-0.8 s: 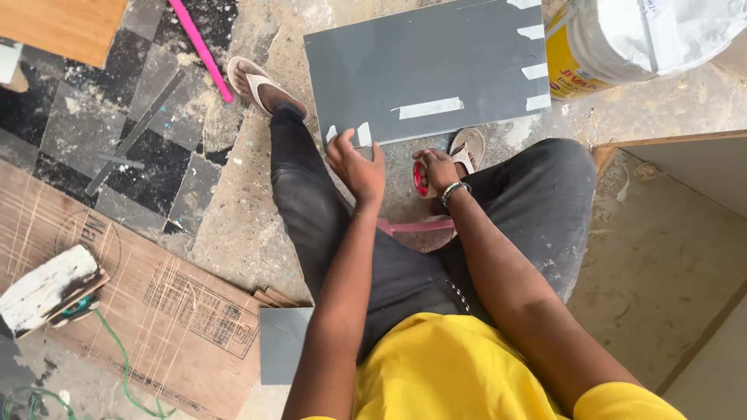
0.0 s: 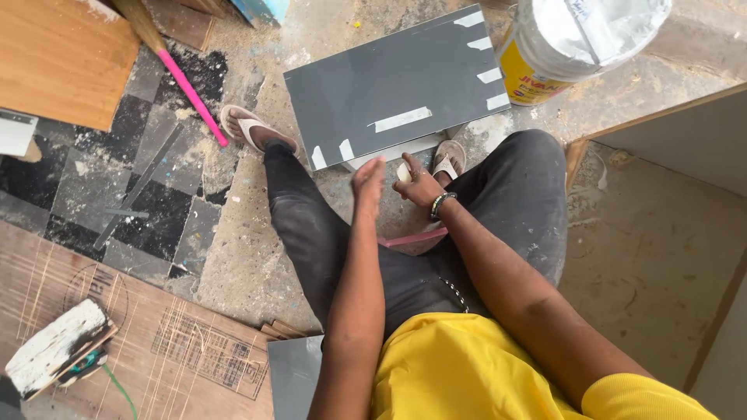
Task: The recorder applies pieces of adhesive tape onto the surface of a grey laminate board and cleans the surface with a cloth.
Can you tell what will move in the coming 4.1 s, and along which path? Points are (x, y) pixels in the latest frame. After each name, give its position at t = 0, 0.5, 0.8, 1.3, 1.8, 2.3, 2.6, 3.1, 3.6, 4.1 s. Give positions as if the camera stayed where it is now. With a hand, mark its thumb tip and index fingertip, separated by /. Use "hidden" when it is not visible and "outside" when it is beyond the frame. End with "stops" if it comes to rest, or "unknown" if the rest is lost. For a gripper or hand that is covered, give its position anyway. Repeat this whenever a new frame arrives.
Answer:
masking tape roll with red core: (405, 174) (400, 188) (401, 181) (403, 179) (396, 189) (406, 178) (422, 180) (434, 196) (422, 194) (422, 195)
left hand: (383, 163)/(380, 164) (397, 154)/(392, 153) (399, 144)/(394, 141) (408, 156)/(396, 136) (394, 151)/(391, 131) (374, 187)/(382, 158) (370, 190)/(361, 158) (395, 205)/(386, 183) (425, 187)/(420, 184) (420, 152)/(416, 150)
right hand: (397, 186)/(402, 160) (393, 176)/(392, 170) (401, 168)/(394, 168) (404, 164)/(398, 172) (404, 168)/(394, 173) (416, 155)/(420, 163) (413, 167)/(414, 161) (427, 213)/(441, 176) (418, 206)/(423, 168) (422, 174)/(415, 174)

